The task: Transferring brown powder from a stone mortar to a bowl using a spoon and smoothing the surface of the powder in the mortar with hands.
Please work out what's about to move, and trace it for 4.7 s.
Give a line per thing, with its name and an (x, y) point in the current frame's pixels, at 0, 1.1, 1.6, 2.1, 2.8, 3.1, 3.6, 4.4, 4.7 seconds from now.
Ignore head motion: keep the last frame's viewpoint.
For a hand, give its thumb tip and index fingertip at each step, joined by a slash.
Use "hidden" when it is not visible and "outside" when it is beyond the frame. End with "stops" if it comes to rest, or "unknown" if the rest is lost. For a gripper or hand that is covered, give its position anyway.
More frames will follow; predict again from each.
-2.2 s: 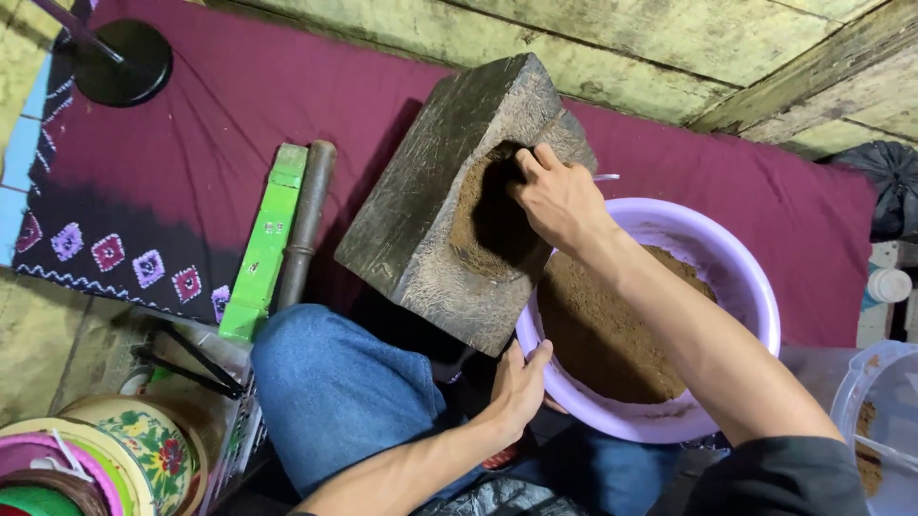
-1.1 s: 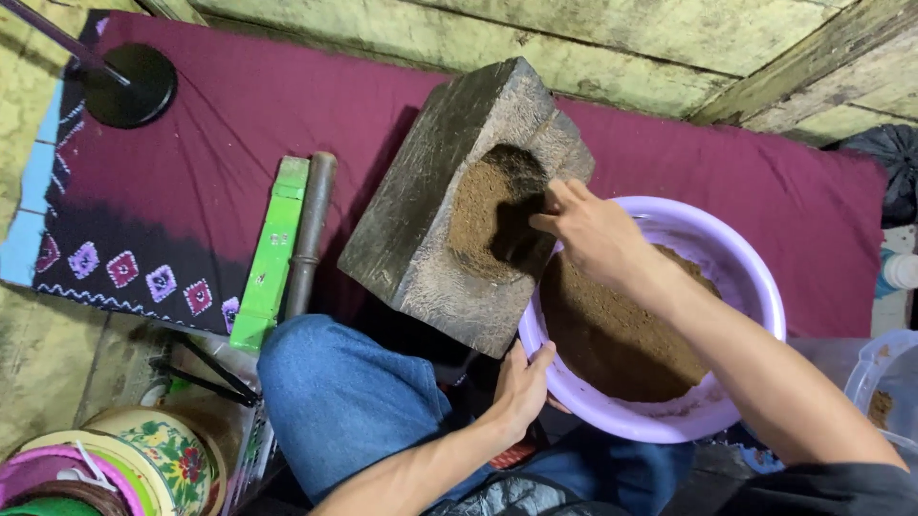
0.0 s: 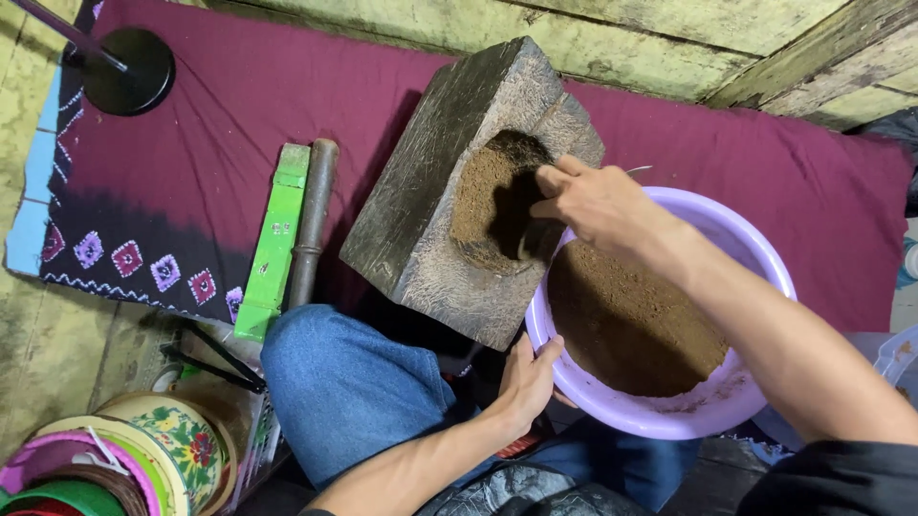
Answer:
metal spoon: (559, 212) (563, 218) (547, 160) (505, 154) (512, 153) (534, 196) (526, 181) (529, 189) (525, 161)
purple plastic bowl: (660, 312) (662, 307) (662, 308) (664, 309) (664, 311) (664, 309) (664, 311) (669, 323) (671, 327)
left hand: (554, 338)/(554, 345) (551, 334)/(544, 325) (550, 337)/(532, 327) (553, 337)/(535, 322) (554, 336)/(535, 323) (552, 335)/(538, 324) (555, 337)/(554, 332) (570, 344)/(550, 341) (576, 350)/(552, 344)
right hand: (566, 205)/(590, 222) (592, 197)/(591, 214) (562, 163)/(558, 157) (539, 173)/(507, 143) (537, 175)/(511, 145) (545, 211)/(524, 189) (534, 196)/(513, 164) (550, 201)/(539, 190) (546, 172)/(533, 156)

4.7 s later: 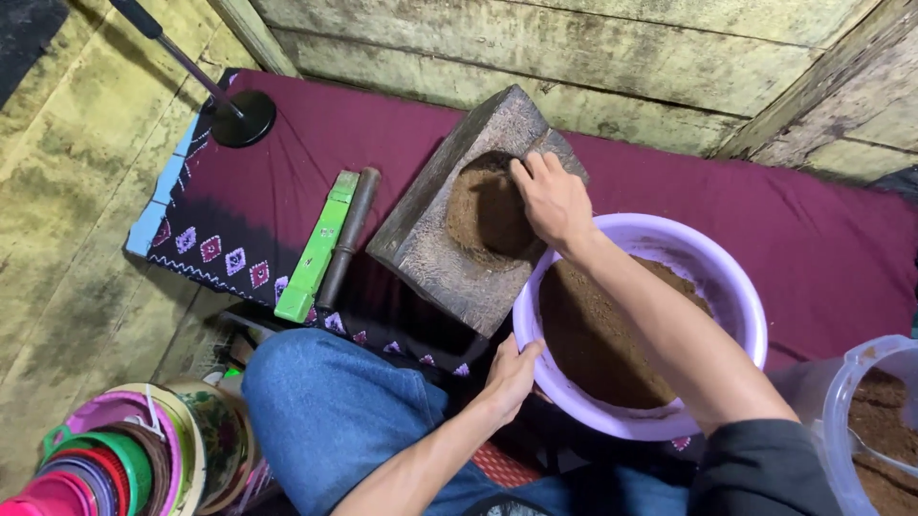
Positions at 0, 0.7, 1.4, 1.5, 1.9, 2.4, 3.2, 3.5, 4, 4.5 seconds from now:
metal spoon: (514, 173) (522, 186) (513, 182) (499, 168) (520, 214) (504, 190) (503, 192) (516, 215) (492, 169) (504, 212)
right hand: (530, 183)/(521, 171) (534, 206)/(524, 179) (525, 199)/(516, 171) (525, 184)/(509, 156) (529, 228)/(519, 200) (516, 197)/(510, 172) (514, 198)/(515, 177) (520, 218)/(528, 210) (505, 179)/(508, 160) (516, 220)/(516, 205)

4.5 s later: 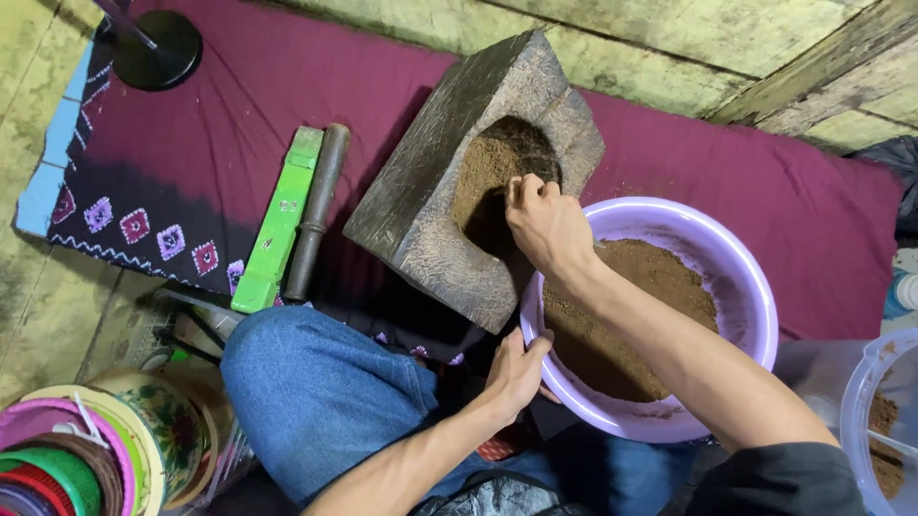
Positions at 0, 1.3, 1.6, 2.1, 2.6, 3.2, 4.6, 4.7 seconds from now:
metal spoon: (514, 193) (513, 177) (524, 200) (511, 161) (513, 169) (522, 196) (529, 197) (530, 194)
right hand: (528, 203)/(528, 186) (517, 177)/(522, 158) (536, 206)/(537, 191) (525, 169)/(527, 147) (528, 179)/(522, 156) (538, 206)/(522, 183) (546, 206)/(517, 180) (551, 205)/(521, 179)

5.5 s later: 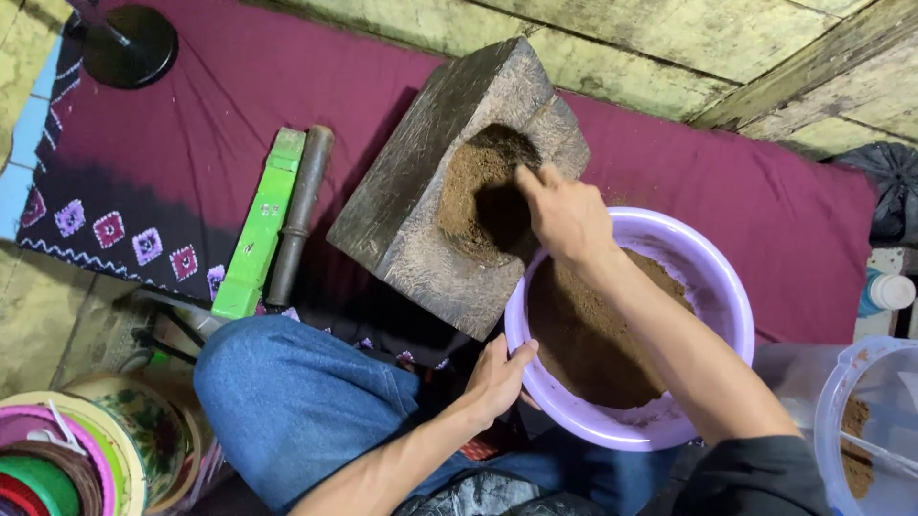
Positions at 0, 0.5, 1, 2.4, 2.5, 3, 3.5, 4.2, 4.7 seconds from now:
metal spoon: (522, 183) (508, 206) (490, 155) (541, 194) (544, 194) (547, 197) (589, 253) (549, 204) (512, 197)
right hand: (538, 191)/(521, 167) (523, 219)/(510, 188) (519, 179)/(499, 142) (527, 197)/(534, 208) (526, 201)/(533, 215) (522, 211)/(530, 213) (589, 250)/(591, 256) (562, 217)/(561, 225) (522, 199)/(510, 186)

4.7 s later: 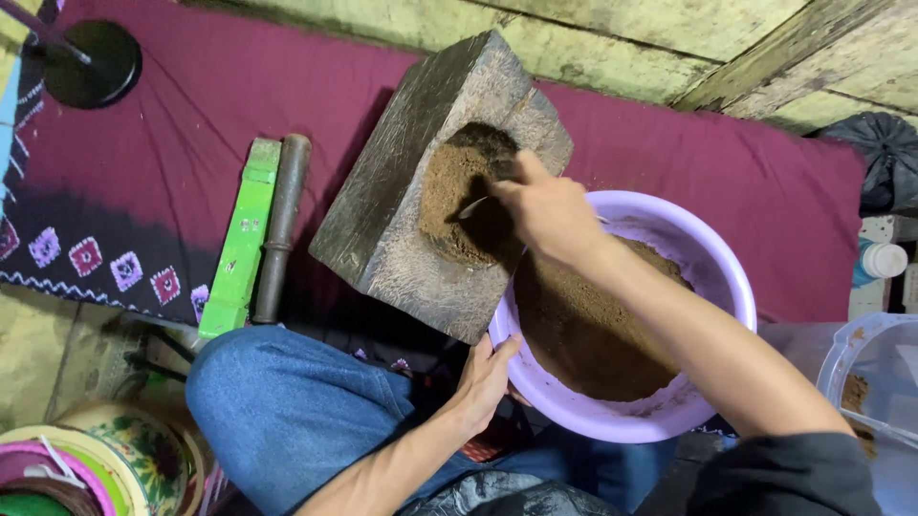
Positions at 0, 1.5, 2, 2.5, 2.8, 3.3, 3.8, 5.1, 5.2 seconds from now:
metal spoon: (495, 196) (502, 216) (555, 199) (514, 213) (554, 206) (536, 229) (597, 221) (548, 172) (524, 151)
right hand: (505, 198)/(492, 185) (483, 205)/(505, 220) (535, 189)/(542, 203) (507, 211)/(497, 226) (529, 213)/(521, 227) (545, 231)/(518, 226) (571, 249)/(545, 237) (570, 167)/(568, 167) (532, 149)/(537, 150)

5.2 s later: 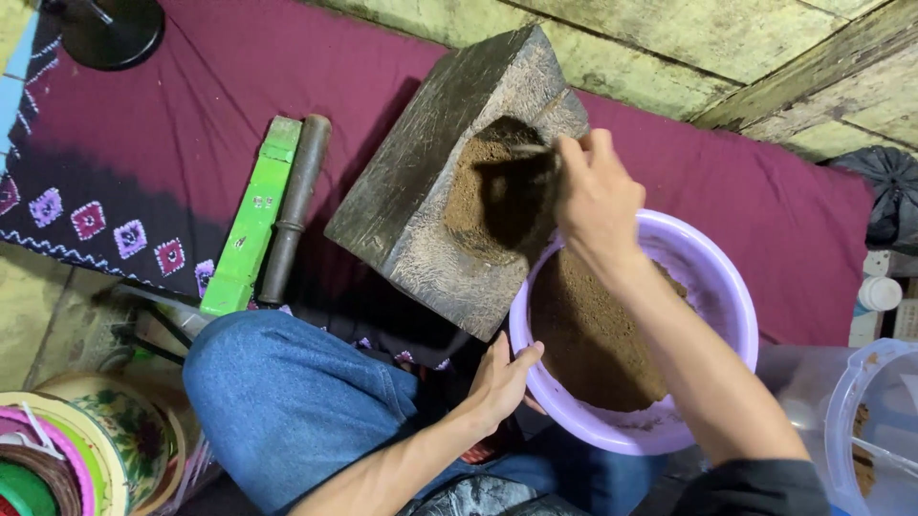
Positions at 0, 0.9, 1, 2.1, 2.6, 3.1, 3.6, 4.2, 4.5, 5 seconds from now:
metal spoon: (552, 149) (516, 202) (519, 199) (507, 210) (522, 164) (536, 186) (518, 178) (498, 159) (514, 194) (497, 163)
left hand: (538, 340)/(522, 342) (547, 350)/(516, 337) (545, 352)/(514, 339) (471, 164)/(476, 103) (459, 188)/(480, 102) (454, 187)/(483, 101) (451, 181)/(486, 97) (456, 167)/(482, 99) stops
right hand: (561, 148)/(565, 150) (541, 206)/(504, 184) (543, 209)/(512, 184) (527, 227)/(508, 210) (536, 174)/(518, 152) (541, 197)/(528, 181) (526, 188)/(520, 174) (499, 161)/(496, 135) (525, 195)/(517, 185) (515, 169)/(503, 141)

